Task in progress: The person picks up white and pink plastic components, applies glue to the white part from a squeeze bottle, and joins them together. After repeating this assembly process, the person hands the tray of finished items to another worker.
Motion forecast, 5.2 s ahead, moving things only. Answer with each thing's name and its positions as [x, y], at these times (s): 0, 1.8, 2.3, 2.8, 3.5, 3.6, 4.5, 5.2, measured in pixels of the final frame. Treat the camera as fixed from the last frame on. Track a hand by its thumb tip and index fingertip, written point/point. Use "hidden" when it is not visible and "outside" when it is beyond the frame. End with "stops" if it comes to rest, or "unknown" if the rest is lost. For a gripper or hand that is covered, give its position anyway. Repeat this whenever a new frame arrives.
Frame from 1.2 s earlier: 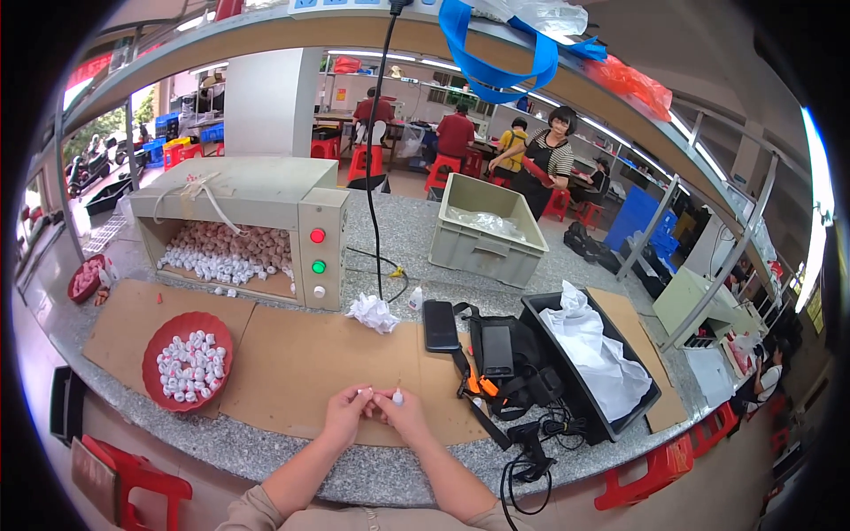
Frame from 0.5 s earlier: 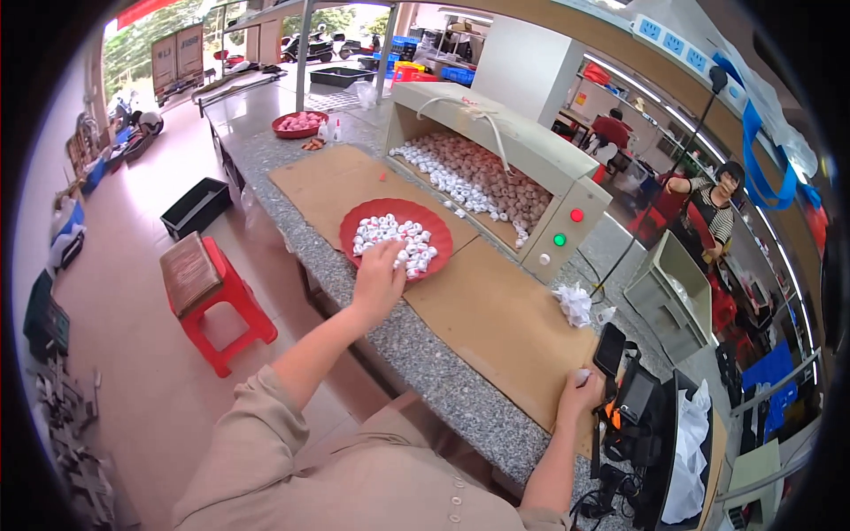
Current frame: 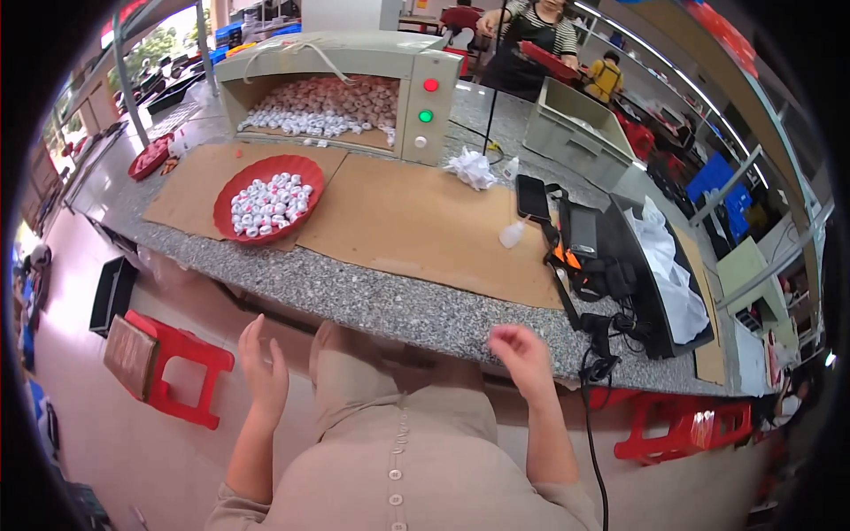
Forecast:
red round plastic tray: [268, 199] [268, 199] [268, 199] [268, 199] [307, 210] [350, 210] [634, 119] [588, 63]
batch of assembled white and pink plastic pieces: [271, 204] [271, 204] [271, 204] [271, 204] [305, 218] [345, 216] [631, 121] [563, 59]

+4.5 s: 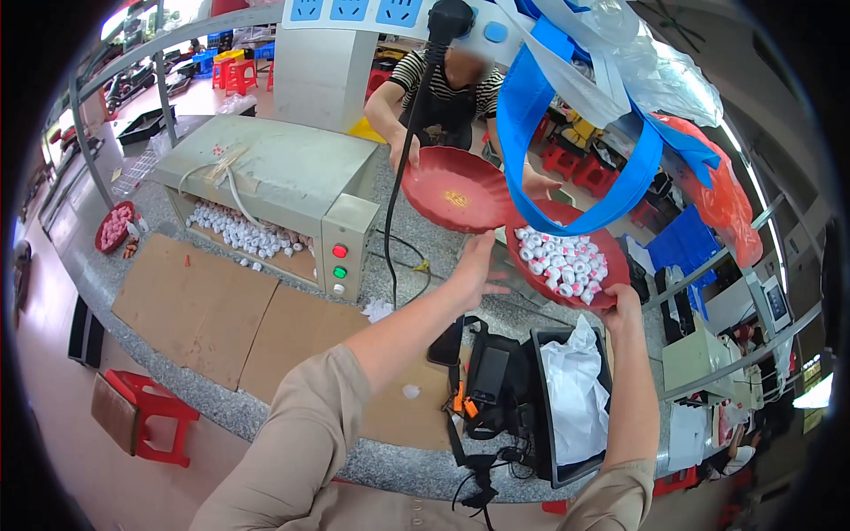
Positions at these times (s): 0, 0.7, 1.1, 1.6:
red round plastic tray: [567, 255] [524, 192] [519, 184] [543, 219]
batch of assembled white and pink plastic pieces: [562, 262] [491, 191] [458, 199] [436, 196]
left hand: [494, 232]/[486, 240] [467, 208]/[483, 200] [489, 222]/[500, 210] [504, 254]/[510, 249]
right hand: [607, 288]/[605, 269] [564, 162]/[556, 165] [530, 149]/[541, 145] [593, 212]/[592, 201]

